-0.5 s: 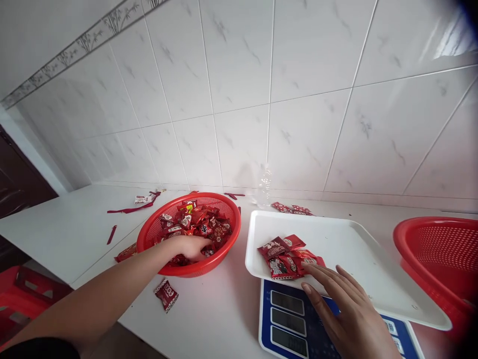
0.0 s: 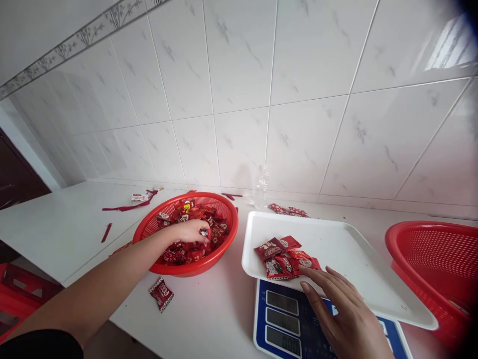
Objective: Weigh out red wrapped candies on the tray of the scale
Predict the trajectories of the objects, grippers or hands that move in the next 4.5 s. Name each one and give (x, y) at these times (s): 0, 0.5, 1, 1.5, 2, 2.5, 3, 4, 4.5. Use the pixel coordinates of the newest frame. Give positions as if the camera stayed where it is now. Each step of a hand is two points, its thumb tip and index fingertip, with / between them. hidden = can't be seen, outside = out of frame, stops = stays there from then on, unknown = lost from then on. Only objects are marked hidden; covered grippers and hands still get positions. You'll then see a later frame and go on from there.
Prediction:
red and black wrapped candy: (204, 233) (244, 226) (265, 222) (209, 220) (241, 259) (238, 260) (238, 259) (243, 265) (241, 265)
small red wrapped candy: hidden hidden hidden hidden hidden hidden hidden (306, 261) (401, 249)
left hand: (210, 245)/(209, 239) (248, 231)/(247, 227) (273, 233)/(275, 220) (218, 221)/(206, 205) (244, 267)/(238, 245) (244, 264)/(241, 244) (244, 263)/(239, 242) (247, 270)/(244, 251) (245, 268)/(241, 250)
right hand: (307, 288)/(300, 271) (314, 281)/(305, 269) (325, 276)/(312, 263) (292, 282)/(287, 264) (274, 275)/(273, 260) (306, 290)/(307, 271) (293, 267)/(296, 244) (302, 270)/(294, 254) (402, 253)/(395, 240)

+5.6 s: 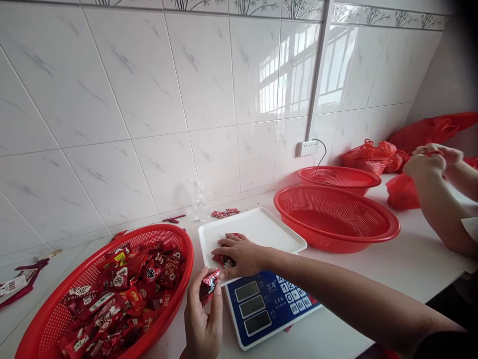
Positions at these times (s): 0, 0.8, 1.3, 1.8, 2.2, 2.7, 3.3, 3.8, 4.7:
bunch of red wrapped candies: (227, 254) (233, 234) (303, 201) hidden hidden hidden hidden hidden hidden
red and black wrapped candy: (211, 284) (208, 283) (218, 286) (223, 283) (222, 283) (232, 282) (237, 247) stops
left hand: (214, 288)/(206, 270) (214, 288)/(207, 269) (224, 292)/(213, 277) (225, 289)/(223, 272) (225, 287)/(220, 274) (232, 289)/(227, 274) (224, 288)/(222, 272) (178, 287)/(181, 291) (174, 316)/(171, 318)
right hand: (219, 282)/(210, 254) (228, 238)/(228, 234) (294, 200)/(297, 201) (286, 205)/(285, 204) (292, 200)/(296, 200) (233, 279)/(224, 268) (242, 250)/(236, 241) (254, 269)/(247, 266) (254, 270)/(247, 267)

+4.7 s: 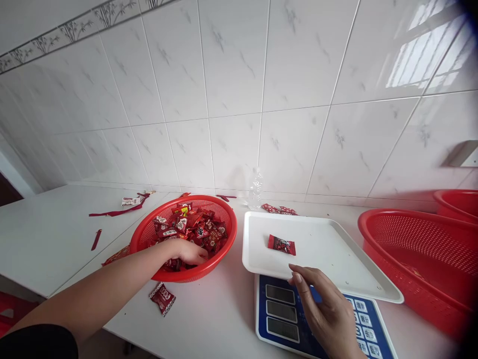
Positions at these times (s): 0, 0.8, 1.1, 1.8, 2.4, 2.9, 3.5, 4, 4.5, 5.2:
orange-red candy with gold lettering: hidden (201, 239) (213, 226) (267, 254) hidden hidden (277, 249) stops
dark red wrapped candy: hidden hidden (217, 236) (274, 258) hidden hidden (297, 257) stops
left hand: (210, 267)/(207, 267) (208, 253)/(207, 244) (220, 236)/(219, 227) (263, 239)/(266, 240) (278, 260)/(285, 251) (278, 252)/(291, 240) (209, 242)/(209, 235) (206, 261)/(208, 226) (209, 259)/(215, 234) (236, 227)/(233, 225)
right hand: (296, 276)/(288, 268) (295, 277)/(287, 269) (293, 274)/(286, 267) (281, 271)/(276, 258) (287, 267)/(278, 257) (292, 265)/(288, 258) (287, 273)/(285, 262) (286, 276)/(284, 266) (288, 274)/(285, 269) (291, 274)/(285, 268)

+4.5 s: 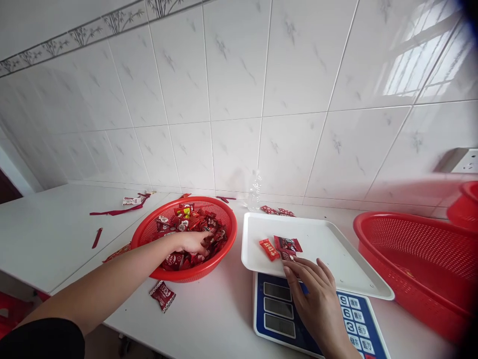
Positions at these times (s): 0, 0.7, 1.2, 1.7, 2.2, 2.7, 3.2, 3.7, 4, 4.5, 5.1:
dark red candy with white print: hidden (226, 234) (271, 244) (285, 237) stops
red candy with large black character: hidden hidden hidden hidden hidden (218, 214) (272, 261) (274, 255) stops
left hand: (209, 257)/(215, 233) (235, 225)/(233, 224) (276, 231)/(269, 231) (235, 226)/(230, 226) (215, 235)/(215, 230) (215, 220)/(219, 218) (266, 262)/(279, 262) (228, 236)/(233, 237) (209, 253)/(208, 239) (211, 254)/(214, 244) (213, 217)/(211, 223)
right hand: (286, 271)/(282, 266) (288, 270)/(282, 266) (290, 267)/(285, 265) (292, 269)/(286, 266) (290, 270)/(285, 266) (291, 270)/(286, 268) (294, 263)/(289, 259) (290, 268)/(286, 264) (288, 270)/(285, 265) stops

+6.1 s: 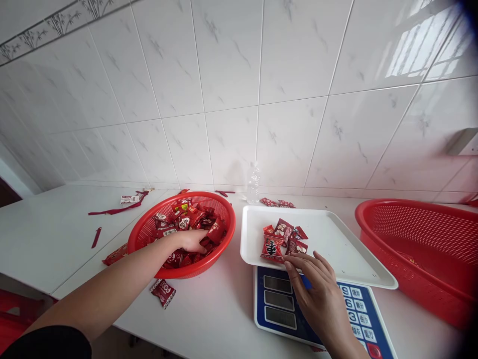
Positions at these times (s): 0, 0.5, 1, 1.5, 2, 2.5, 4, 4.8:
red candy with pale label: hidden hidden hidden hidden (198, 237) (193, 232) (260, 220) (249, 225)
left hand: (209, 255)/(213, 246) (211, 263)/(217, 257) (209, 267)/(217, 257) (209, 257)/(218, 247) (206, 230)/(215, 219) (211, 225)/(208, 218) (269, 227)/(269, 220) (309, 260)/(303, 234)
right hand: (286, 267)/(282, 262) (287, 267)/(283, 261) (286, 267)/(282, 261) (286, 267)/(283, 262) (286, 267)/(283, 262) (286, 268)/(283, 263) (304, 261)/(297, 258) (325, 264)/(316, 261)

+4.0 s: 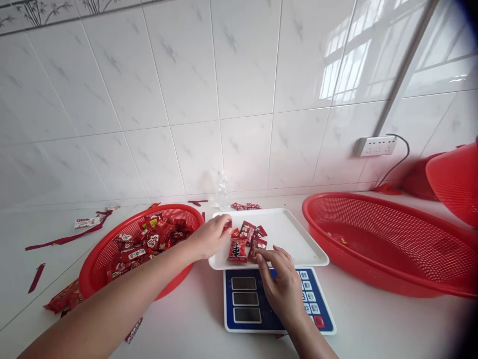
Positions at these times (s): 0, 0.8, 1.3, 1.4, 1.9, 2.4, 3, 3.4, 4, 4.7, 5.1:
red candy with pale label: (226, 225) (217, 232) hidden hidden hidden (222, 232) (222, 232) (222, 232) (222, 242) (220, 237) (220, 237)
left hand: (232, 231)/(233, 224) (267, 256)/(263, 233) (250, 228)/(249, 226) (243, 227)/(242, 224) (242, 231)/(242, 223) (209, 268)/(212, 255) (208, 265)/(215, 256) (204, 261)/(213, 256) (204, 261)/(214, 256) stops
right hand: (259, 257)/(254, 255) (273, 255)/(267, 254) (275, 257)/(268, 254) (274, 257)/(268, 255) (271, 257)/(264, 255) (256, 259)/(250, 256) (247, 252)/(236, 249) (217, 242)/(216, 232) (227, 242)/(220, 242) (249, 258)/(244, 248) (239, 266)/(246, 264)

